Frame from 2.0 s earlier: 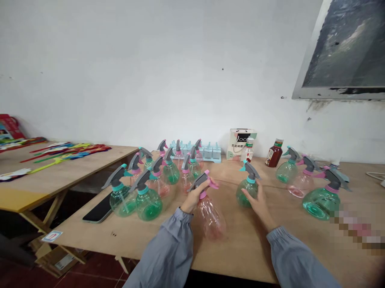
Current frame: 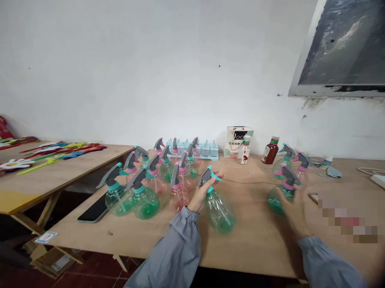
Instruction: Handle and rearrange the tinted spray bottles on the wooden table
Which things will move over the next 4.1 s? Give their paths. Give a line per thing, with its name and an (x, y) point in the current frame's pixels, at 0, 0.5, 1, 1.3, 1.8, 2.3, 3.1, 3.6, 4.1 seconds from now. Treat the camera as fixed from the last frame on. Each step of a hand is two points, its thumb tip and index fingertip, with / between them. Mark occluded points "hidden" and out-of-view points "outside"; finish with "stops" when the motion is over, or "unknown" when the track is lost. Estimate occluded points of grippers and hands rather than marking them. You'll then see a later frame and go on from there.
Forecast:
green spray bottle with teal collar: (219, 209) (217, 212) (217, 211) (216, 207) (214, 203) (218, 184) (213, 156) (216, 153) (216, 153)
green spray bottle with pink collar: (281, 198) (254, 188) (255, 189) (254, 189) (255, 188) (255, 189) (254, 190) (232, 200) (218, 203)
left hand: (217, 178)/(218, 172) (218, 178)/(217, 179) (213, 176)/(215, 183) (212, 177)/(214, 182) (222, 184)/(216, 172) (220, 184)/(211, 174) (218, 156)/(208, 150) (242, 183)/(232, 166) (219, 179)/(219, 171)
right hand: (278, 189)/(286, 183) (252, 182)/(259, 177) (252, 183)/(259, 177) (252, 182)/(259, 177) (252, 182)/(259, 177) (251, 183)/(258, 177) (251, 186)/(254, 180) (233, 203)/(233, 188) (290, 169)/(305, 170)

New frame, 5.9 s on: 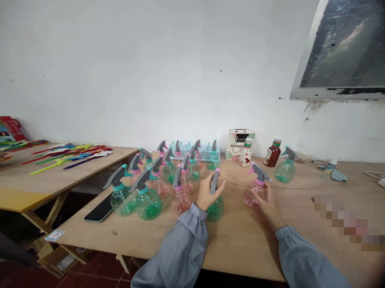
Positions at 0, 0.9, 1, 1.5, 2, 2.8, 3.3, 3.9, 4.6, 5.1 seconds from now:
green spray bottle with pink collar: (215, 204) (215, 167) stops
pink spray bottle with pink collar: (254, 193) (253, 194) (253, 194) (237, 202) (224, 205) (223, 208) (223, 207) (222, 209) (213, 191) (218, 190)
green spray bottle with teal collar: (285, 169) (285, 169) (285, 169) (285, 169) (274, 178) (257, 194) (257, 194) (257, 195) (256, 195) (260, 200)
left hand: (225, 181)/(220, 175) (220, 165)/(208, 158) (221, 166)/(208, 159) (246, 191)/(238, 170) (233, 193)/(232, 178) (219, 177)/(219, 185) (216, 175)/(218, 185) (220, 178)/(221, 184) (219, 187)/(211, 173) (224, 194)/(213, 179)

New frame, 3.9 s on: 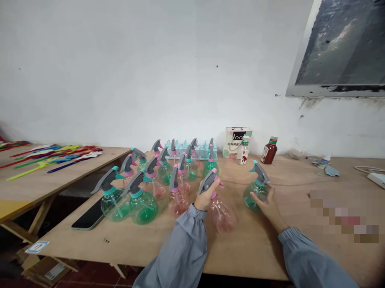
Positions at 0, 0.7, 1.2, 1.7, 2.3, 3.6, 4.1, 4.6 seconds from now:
pink spray bottle with pink collar: (221, 211) (212, 191) (216, 190) (217, 188) (217, 188) (218, 189) stops
green spray bottle with teal collar: (255, 194) (255, 194) (259, 199) (252, 202) (249, 203) (281, 197) (282, 173) (279, 165)
left hand: (219, 178)/(220, 184) (217, 187)/(209, 173) (223, 194)/(210, 179) (224, 195)/(213, 182) (224, 195)/(213, 182) (224, 196)/(215, 183) (225, 197)/(215, 184) (226, 200)/(217, 184)
right hand: (251, 192)/(262, 184) (255, 178)/(262, 165) (262, 171)/(253, 170) (261, 173)/(255, 174) (258, 174)/(249, 177) (272, 188)/(280, 181) (276, 173)/(289, 172) (271, 168)/(282, 166)

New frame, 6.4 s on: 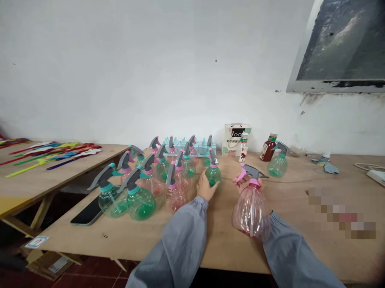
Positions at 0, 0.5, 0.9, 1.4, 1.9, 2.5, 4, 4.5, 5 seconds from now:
green spray bottle with teal collar: (209, 154) (209, 154) (209, 154) (209, 154) (209, 154) (209, 154) (210, 183) stops
green spray bottle with pink collar: (213, 173) (214, 179) (216, 179) (216, 180) (215, 180) (222, 187) (250, 209) (250, 216) (251, 220)
pink spray bottle with pink collar: (251, 209) (244, 211) (253, 185) (292, 192) (292, 181) (292, 176) stops
left hand: (218, 183)/(206, 170) (219, 189)/(208, 174) (220, 190)/(210, 174) (220, 190)/(209, 175) (220, 191)/(210, 174) (227, 202)/(219, 180) (216, 192)/(218, 179) stops
right hand: (257, 178)/(232, 172) (257, 179)/(237, 175) (267, 172)/(263, 166) (292, 179)/(299, 174) (285, 176)/(303, 170) (277, 174)/(287, 169) (255, 178)/(232, 176) (257, 182)/(232, 173) (258, 185)/(233, 177)

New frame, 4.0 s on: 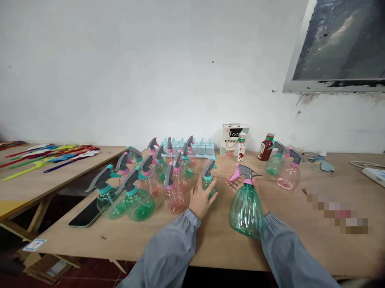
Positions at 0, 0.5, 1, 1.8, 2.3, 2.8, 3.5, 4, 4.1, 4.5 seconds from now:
pink spray bottle with pink collar: (173, 194) (173, 194) (173, 194) (173, 194) (173, 194) (173, 194) (173, 194) (202, 187) stops
green spray bottle with teal collar: (208, 183) (209, 183) (209, 182) (209, 183) (209, 183) (224, 195) (238, 192) (247, 208) (253, 207) (245, 210)
green spray bottle with pink collar: (247, 207) (247, 214) (247, 218) (303, 199) (310, 192) stops
left hand: (214, 192)/(216, 179) (214, 192)/(216, 179) (215, 192)/(216, 179) (215, 192)/(216, 179) (214, 193)/(216, 180) (228, 208)/(232, 191) (178, 191)/(154, 178) (209, 191)/(200, 177) stops
right hand: (252, 177)/(230, 175) (254, 181)/(230, 173) (254, 184)/(231, 176) (310, 181)/(313, 179) (308, 171)/(313, 171) (234, 194)/(246, 173) (248, 170)/(238, 173) (257, 172)/(239, 169) (253, 172)/(238, 166) (256, 177)/(238, 177)

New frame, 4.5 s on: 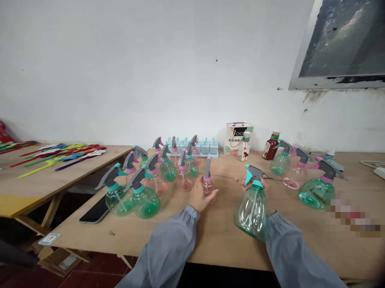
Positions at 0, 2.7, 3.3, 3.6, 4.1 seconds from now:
pink spray bottle with pink collar: (207, 185) (209, 188) (222, 191) (229, 196) (240, 201)
green spray bottle with teal collar: (253, 209) (355, 220) (352, 216) stops
left hand: (215, 190)/(205, 175) (215, 193)/(209, 179) (223, 199)/(217, 184) (212, 190)/(207, 176) (198, 180)/(185, 172)
right hand: (262, 176)/(244, 175) (325, 205)/(323, 195) (216, 184)/(220, 170) (224, 184)/(226, 170) (247, 169)/(235, 166)

